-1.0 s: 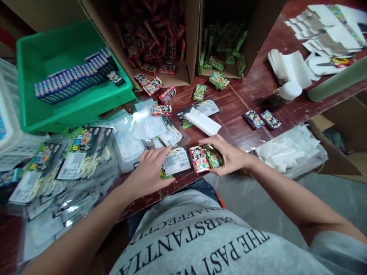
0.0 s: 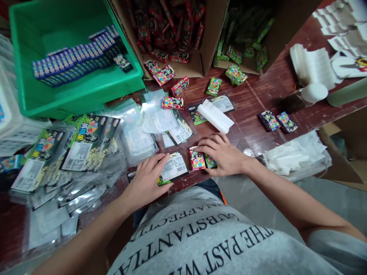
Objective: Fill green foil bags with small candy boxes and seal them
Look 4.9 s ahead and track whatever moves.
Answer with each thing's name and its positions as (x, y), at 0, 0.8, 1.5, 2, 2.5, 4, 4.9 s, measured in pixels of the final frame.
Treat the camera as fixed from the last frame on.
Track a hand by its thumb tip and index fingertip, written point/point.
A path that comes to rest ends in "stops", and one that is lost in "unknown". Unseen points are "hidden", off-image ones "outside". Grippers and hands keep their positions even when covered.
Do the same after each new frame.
green foil bag: (165, 170) (161, 174) (165, 168) (173, 162) (175, 159) (172, 170) (177, 167)
red candy box: (197, 158) (188, 166) hidden hidden hidden hidden hidden
green candy box: (210, 160) (209, 162) (211, 154) (198, 149) (197, 104) hidden hidden
left hand: (170, 180)/(171, 155) (164, 187)/(166, 157) (170, 179)/(171, 153) (181, 171)/(179, 142) (175, 138)/(175, 128) (158, 150)/(159, 147) (172, 146)/(171, 147)
right hand: (204, 173)/(194, 151) (201, 179)/(186, 155) (217, 169)/(208, 142) (205, 160)/(190, 141) (203, 121)/(182, 99) (184, 148)/(186, 139) (186, 145)/(184, 145)

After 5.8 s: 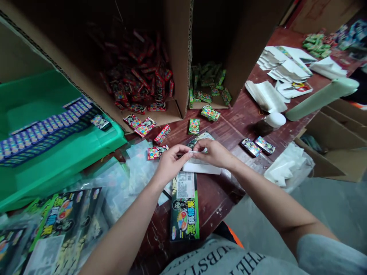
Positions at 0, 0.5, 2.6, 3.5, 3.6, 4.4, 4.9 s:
green foil bag: (185, 205) (184, 202) hidden outside outside outside outside
curled white sticker sheet: (203, 166) (202, 160) (208, 212) stops
right hand: (191, 155)/(196, 156) (193, 153)/(190, 148) (195, 207)/(192, 191) (153, 247)/(149, 204) (154, 247)/(152, 197) (128, 266)/(140, 202) (136, 272)/(137, 209)

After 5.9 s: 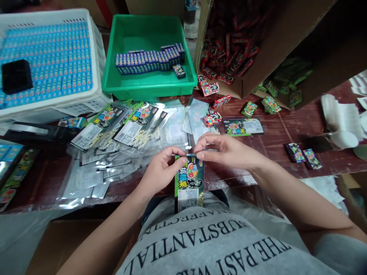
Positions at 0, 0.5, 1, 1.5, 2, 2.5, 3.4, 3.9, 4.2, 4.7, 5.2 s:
green foil bag: (189, 182) (188, 186) (59, 180) hidden hidden hidden hidden hidden hidden hidden hidden
curled white sticker sheet: (246, 157) (246, 157) (246, 157) (243, 155) (263, 136) (231, 143) (219, 149) (216, 143) (219, 153) (232, 149) (260, 154)
left hand: (188, 159)/(185, 157) (183, 165)/(186, 157) (80, 185)/(21, 169) (156, 141)/(152, 129) (253, 152)/(247, 133) (221, 138)/(218, 128) (208, 151)/(212, 139) (207, 135)/(201, 130) (207, 130)/(200, 140) (223, 136)/(218, 136) (244, 126)/(242, 117)
right hand: (199, 155)/(198, 153) (193, 159)/(191, 156) (66, 191)/(58, 169) (242, 149)/(243, 140) (247, 148)/(252, 132) (237, 135)/(233, 136) (225, 143)/(224, 129) (225, 136)/(226, 134) (231, 134)/(231, 144) (250, 139)/(246, 141) (279, 134)/(283, 127)

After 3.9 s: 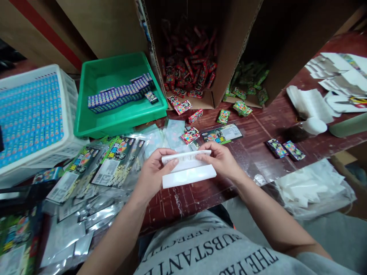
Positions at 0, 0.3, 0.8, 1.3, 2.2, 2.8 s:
curled white sticker sheet: (188, 169) (194, 177) (210, 166) (240, 163) stops
green foil bag: (221, 134) (221, 134) (221, 134) (224, 132) (194, 131) (119, 167)
left hand: (179, 162)/(175, 156) (178, 156)/(176, 166) (199, 155)/(196, 155) (221, 137)/(218, 128) (183, 128)/(190, 117) unknown
right hand: (198, 157)/(199, 154) (204, 153)/(208, 162) (224, 153)/(223, 154) (254, 138)/(257, 129) (209, 122)/(216, 124) (159, 167)/(161, 169)

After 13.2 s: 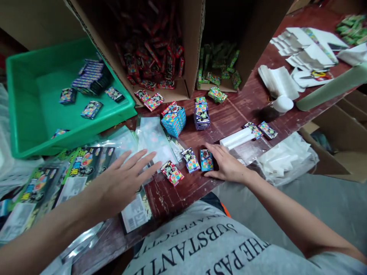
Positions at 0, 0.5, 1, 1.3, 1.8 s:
green foil bag: (133, 200) (151, 192) (147, 192) (158, 207) (166, 193)
blue candy box: (206, 160) (206, 161) (202, 157) (205, 160) (206, 190)
purple candy box: (190, 160) (190, 160) (207, 162) (216, 164) (219, 185)
left hand: (140, 185)/(165, 166) (125, 213)/(156, 183) (155, 209)/(178, 197) (174, 222)/(180, 188) (182, 204)/(178, 174)
right hand: (205, 177)/(204, 144) (207, 179)/(201, 142) (202, 174)/(194, 142) (213, 178)/(213, 150) (218, 199)/(200, 173)

